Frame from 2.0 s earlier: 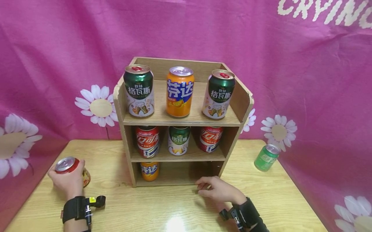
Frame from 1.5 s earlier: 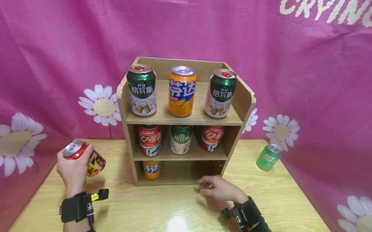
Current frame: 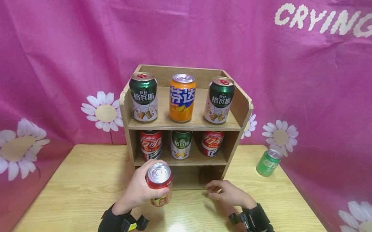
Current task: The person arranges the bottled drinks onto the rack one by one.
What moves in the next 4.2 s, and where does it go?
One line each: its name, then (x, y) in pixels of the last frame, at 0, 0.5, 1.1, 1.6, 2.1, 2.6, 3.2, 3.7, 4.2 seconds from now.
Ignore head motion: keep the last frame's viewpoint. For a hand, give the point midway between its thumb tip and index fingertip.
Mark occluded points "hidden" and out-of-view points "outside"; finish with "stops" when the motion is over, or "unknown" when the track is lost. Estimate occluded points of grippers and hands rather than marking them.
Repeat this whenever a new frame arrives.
red Coca-Cola can: (159, 184) (179, 191) (183, 186) (183, 180) (182, 178) (180, 176) stops
left hand: (171, 174) (189, 181) (191, 178) (190, 172) (189, 170) (186, 170) (188, 168) (184, 170) (184, 167)
right hand: (209, 189) (213, 187) (216, 189) (221, 189) (223, 183) (221, 183) (223, 182) stops

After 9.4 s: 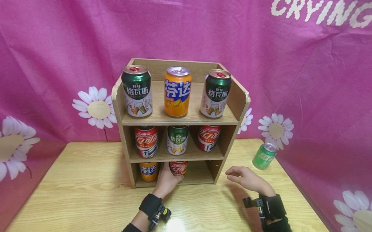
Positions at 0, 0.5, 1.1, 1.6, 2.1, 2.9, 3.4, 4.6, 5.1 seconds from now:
light green soda can: (264, 156) (264, 156) (264, 156) (264, 156) (264, 156) (261, 156) (257, 157) (240, 183) (229, 191)
left hand: (180, 163) (176, 169) (154, 187) (120, 174) (119, 172) (122, 173) stops
right hand: (227, 173) (228, 171) (237, 165) (248, 155) (265, 145) (263, 145) (257, 148) (238, 172) (226, 182)

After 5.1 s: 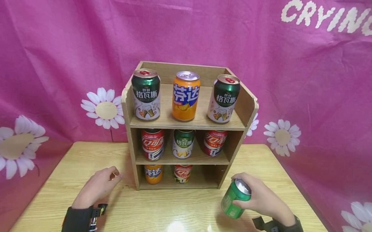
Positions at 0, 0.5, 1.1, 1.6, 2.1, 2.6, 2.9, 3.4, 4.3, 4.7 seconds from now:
light green soda can: (236, 198) (211, 196) (204, 185) (205, 181) (205, 177) stops
right hand: (231, 188) (207, 186) (201, 176) (203, 171) (203, 166) (202, 163) (202, 162) (203, 165) stops

